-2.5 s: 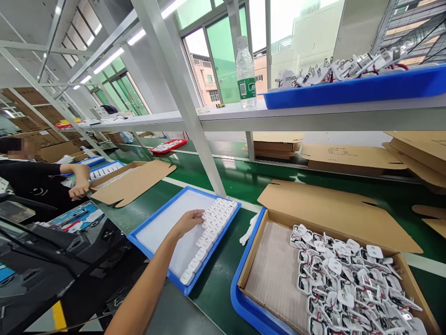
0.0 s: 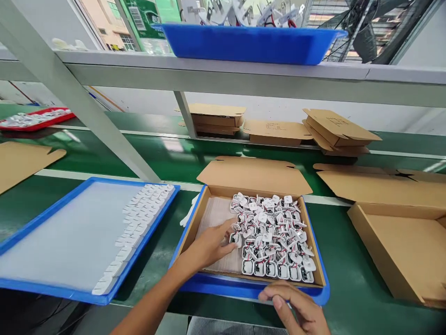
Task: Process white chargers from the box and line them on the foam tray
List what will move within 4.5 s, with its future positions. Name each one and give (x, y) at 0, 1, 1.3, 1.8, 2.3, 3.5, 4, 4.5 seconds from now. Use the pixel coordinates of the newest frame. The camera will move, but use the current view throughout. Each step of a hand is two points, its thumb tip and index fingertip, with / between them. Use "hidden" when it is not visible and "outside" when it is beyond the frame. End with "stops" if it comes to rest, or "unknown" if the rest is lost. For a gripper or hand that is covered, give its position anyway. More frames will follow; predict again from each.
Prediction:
white charger: (236, 240) (250, 269) (248, 278) (252, 273) (253, 279) (253, 278) (253, 276) (254, 280)
left hand: (233, 245)/(238, 222) (246, 273)/(258, 262) (247, 276)/(255, 270) (248, 286)/(255, 271) (246, 292)/(258, 276) (254, 296)/(255, 271) (248, 281)/(257, 274) (250, 286)/(257, 281)
right hand: (275, 297)/(263, 297) (260, 287)/(258, 277) (264, 296)/(252, 287) (261, 296)/(253, 285) (260, 293)/(254, 265) (260, 282)/(258, 256) (260, 285)/(256, 262) (259, 288)/(253, 265)

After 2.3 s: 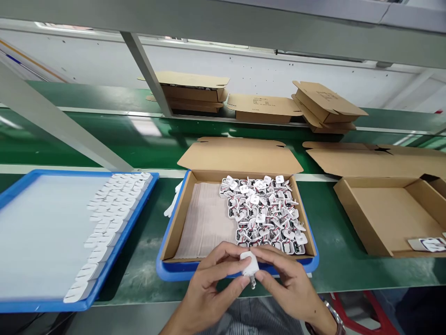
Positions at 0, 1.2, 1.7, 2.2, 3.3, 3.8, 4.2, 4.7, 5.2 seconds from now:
left hand: (243, 276)/(255, 262) (251, 277)/(251, 255) (244, 266)/(254, 258) (246, 270)/(253, 265) (245, 275)/(249, 259) (241, 262)/(247, 256) (238, 261)/(246, 261) (246, 274)/(248, 245) (245, 271)/(251, 253)
right hand: (257, 274)/(250, 250) (256, 264)/(252, 239) (257, 268)/(251, 247) (255, 271)/(249, 250) (258, 268)/(255, 258) (258, 268)/(259, 262) (256, 279)/(256, 270) (266, 269)/(255, 262) (255, 282)/(248, 267)

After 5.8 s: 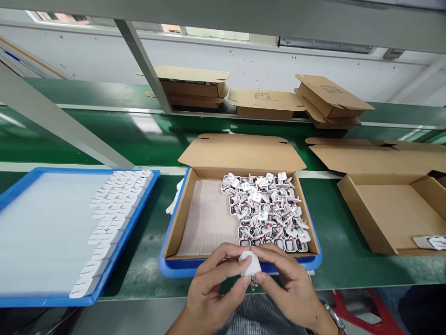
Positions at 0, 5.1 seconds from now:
white charger: (249, 263) (84, 216)
left hand: (244, 277)/(258, 263) (242, 278)/(253, 253)

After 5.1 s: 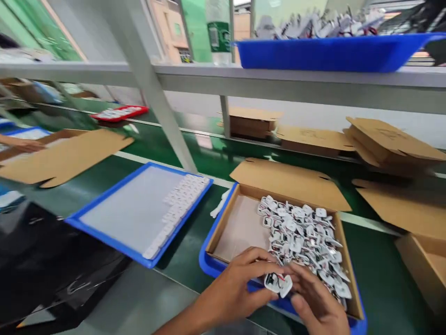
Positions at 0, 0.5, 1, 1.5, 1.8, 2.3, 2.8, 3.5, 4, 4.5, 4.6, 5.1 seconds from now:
white charger: (277, 283) (280, 277) (275, 274) (279, 284) (277, 284) (280, 278) (279, 276) (279, 275) (284, 279) stops
left hand: (274, 295)/(289, 273) (275, 282)/(287, 277) (270, 278)/(281, 274) (274, 283)/(284, 285) (277, 283)/(283, 281) (276, 286)/(287, 272) (273, 284)/(284, 273) (273, 284)/(282, 276) (279, 287)/(291, 280) (278, 286)/(290, 277) (278, 288)/(292, 280) (276, 287)/(290, 282)

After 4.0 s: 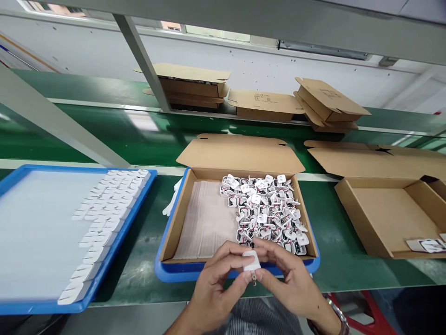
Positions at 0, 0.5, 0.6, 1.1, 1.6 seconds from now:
left hand: (247, 272)/(257, 263) (246, 272)/(256, 260) (246, 274)/(258, 262) (244, 272)/(256, 265) (240, 266)/(245, 246)
right hand: (255, 272)/(251, 241) (258, 274)/(253, 244) (257, 276)/(252, 248) (255, 271)/(250, 243) (251, 285)/(248, 247)

